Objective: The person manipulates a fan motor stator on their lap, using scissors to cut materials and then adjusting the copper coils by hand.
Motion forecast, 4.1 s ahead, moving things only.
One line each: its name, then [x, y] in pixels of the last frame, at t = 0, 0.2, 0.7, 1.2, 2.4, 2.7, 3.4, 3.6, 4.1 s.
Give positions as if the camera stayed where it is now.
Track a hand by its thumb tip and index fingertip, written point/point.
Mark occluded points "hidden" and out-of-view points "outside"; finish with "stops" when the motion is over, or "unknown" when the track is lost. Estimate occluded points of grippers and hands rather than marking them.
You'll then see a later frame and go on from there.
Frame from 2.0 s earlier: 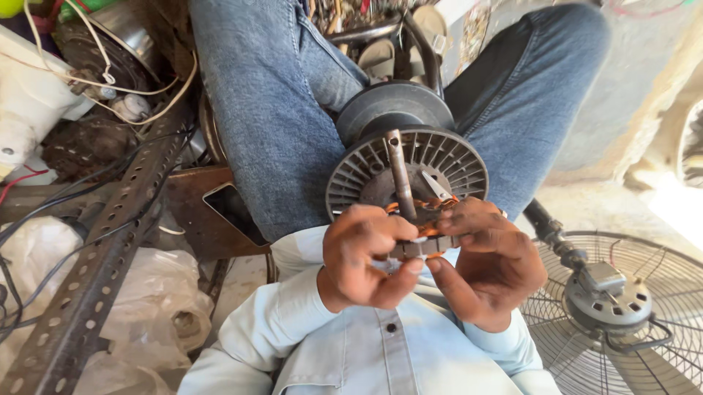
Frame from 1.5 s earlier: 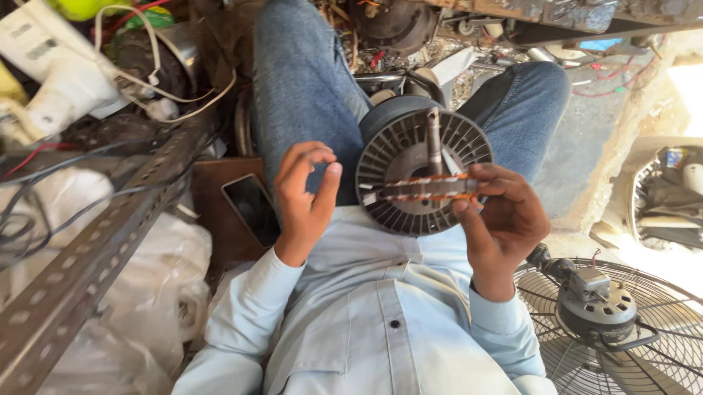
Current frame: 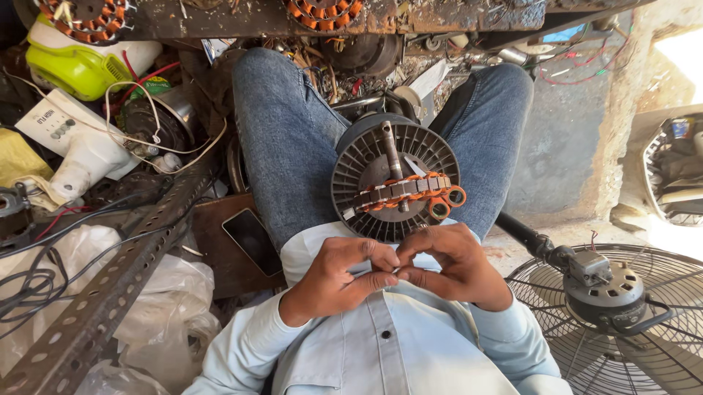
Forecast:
small white insulation paper piece: [397, 270] [405, 250] [429, 197] stops
left hand: [396, 279]/[391, 260] [402, 263]/[393, 249] [408, 204]/[414, 193] [412, 207]/[418, 193] [407, 207]/[417, 193] [403, 214]/[412, 197] [405, 208]/[413, 201] [409, 210]/[415, 196] [414, 208]/[417, 193]
right hand: [402, 278]/[405, 263] [406, 275]/[424, 264] [436, 199]/[437, 197] [430, 199]/[437, 191] [431, 196]/[440, 190] [431, 197]/[440, 192] [427, 197]/[435, 189] stops

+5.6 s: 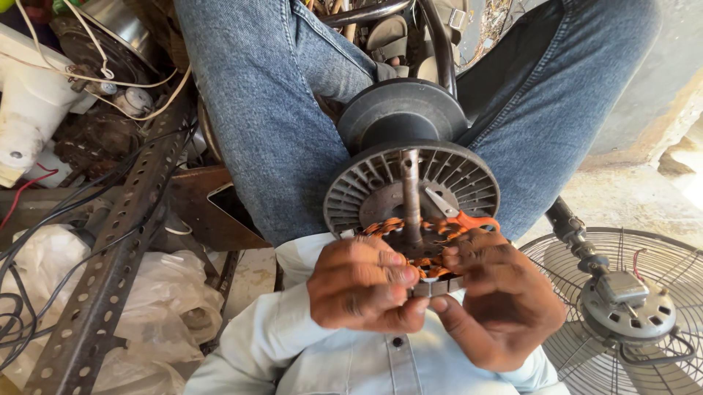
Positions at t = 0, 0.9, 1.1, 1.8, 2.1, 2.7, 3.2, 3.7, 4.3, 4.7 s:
small white insulation paper piece: hidden [347, 252] [351, 247] [384, 333] [404, 350] [438, 312] [435, 313] [431, 307] stops
left hand: [422, 294]/[401, 283] [350, 260]/[341, 253] [353, 257]/[344, 248] [375, 325]/[380, 323] [404, 343]/[401, 339] [403, 292]/[419, 301] [416, 301]/[423, 299] [405, 294]/[421, 301] [410, 295]/[422, 300] [409, 300]/[421, 309]
right hand: [437, 298]/[467, 282] [492, 348]/[521, 331] [489, 337]/[506, 325] [390, 344]/[392, 349] [413, 346]/[421, 357] [441, 307]/[447, 321] [438, 308]/[448, 317] [436, 308]/[441, 313] stops

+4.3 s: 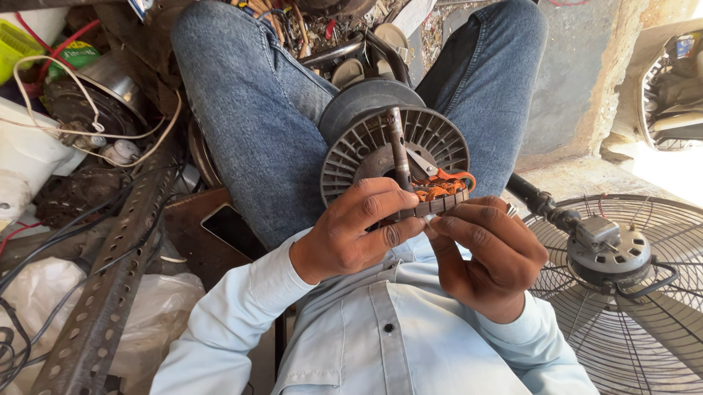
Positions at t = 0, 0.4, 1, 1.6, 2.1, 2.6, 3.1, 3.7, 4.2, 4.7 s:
copper-wound fan stator with shaft: [411, 203] [411, 201] [412, 203] [410, 192] [405, 184] [414, 201] stops
small white insulation paper piece: [429, 218] [430, 217] [432, 223] [432, 209] [423, 189] hidden hidden hidden hidden hidden
left hand: [412, 230]/[422, 222] [411, 226]/[422, 214] [417, 216]/[402, 160] [429, 220]/[383, 156] [425, 214]/[387, 164] [333, 200]/[319, 195] [339, 212]/[361, 202] [349, 216]/[353, 206] [363, 226]/[358, 223] [407, 272]/[396, 255]
right hand: [435, 220]/[439, 218] [435, 217]/[437, 215] [438, 222]/[436, 218] [443, 220]/[457, 206] [437, 211]/[455, 203] [456, 216]/[457, 191] [502, 235]/[509, 220] [495, 243]/[502, 230] [464, 250]/[468, 239] [415, 265]/[413, 254]

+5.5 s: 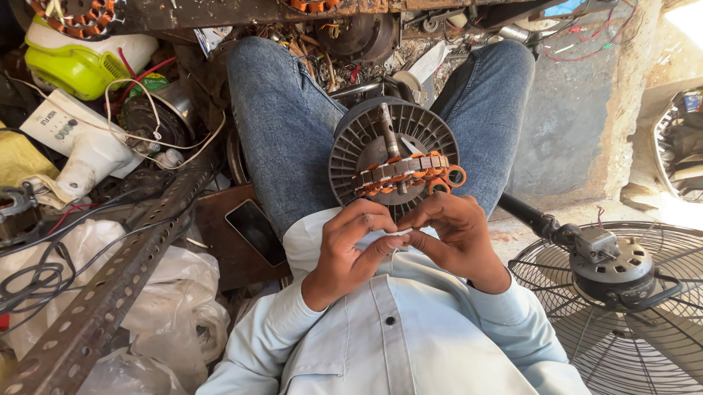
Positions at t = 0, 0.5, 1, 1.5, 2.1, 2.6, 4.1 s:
copper-wound fan stator with shaft: [400, 173] [400, 173] [400, 170] [396, 173] [392, 173] [389, 172] [387, 157]
small white insulation paper piece: [400, 233] [398, 237] [435, 174] [412, 181] [406, 181] stops
left hand: [399, 236]/[391, 228] [399, 235]/[393, 227] [410, 187]/[412, 167] [392, 190]/[394, 192] [396, 193]/[403, 183] [399, 198]/[403, 184] [406, 180]/[387, 166]
right hand: [404, 236]/[412, 225] [403, 239]/[430, 230] [442, 174]/[448, 174] [414, 180]/[419, 177] [413, 185]/[412, 178] [407, 185]/[405, 177] [412, 180]/[428, 178]

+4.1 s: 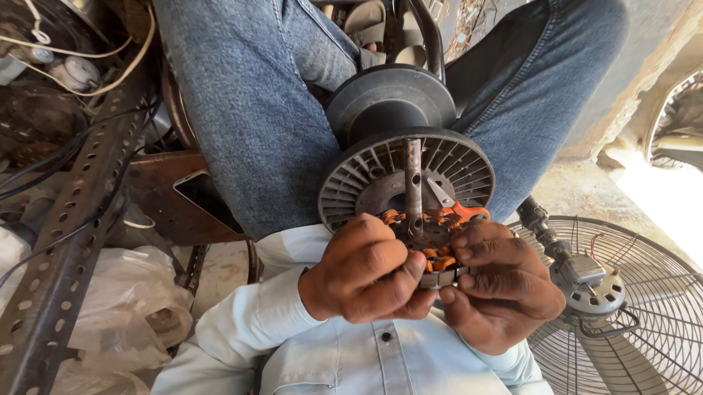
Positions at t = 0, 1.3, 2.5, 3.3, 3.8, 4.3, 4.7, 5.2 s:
copper-wound fan stator with shaft: [417, 246] [429, 310] [427, 293] [415, 285] [414, 284] [411, 293] [409, 267] [411, 228]
small white insulation paper piece: hidden [381, 344] [446, 298] [433, 296] [434, 295] [435, 305] [430, 293] [434, 261]
left hand: [436, 286]/[415, 265] outside/[396, 308] [411, 287]/[421, 290] [415, 292]/[427, 290] [421, 297]/[430, 292] [416, 299]/[416, 272] [424, 295]/[399, 242] [426, 276]/[414, 233]
right hand: [445, 292]/[464, 282] [384, 326]/[394, 341] [448, 293]/[454, 304] [436, 294]/[440, 300] [439, 292]/[442, 297] [442, 305]/[465, 297] [445, 293]/[467, 283] [446, 289]/[474, 283]

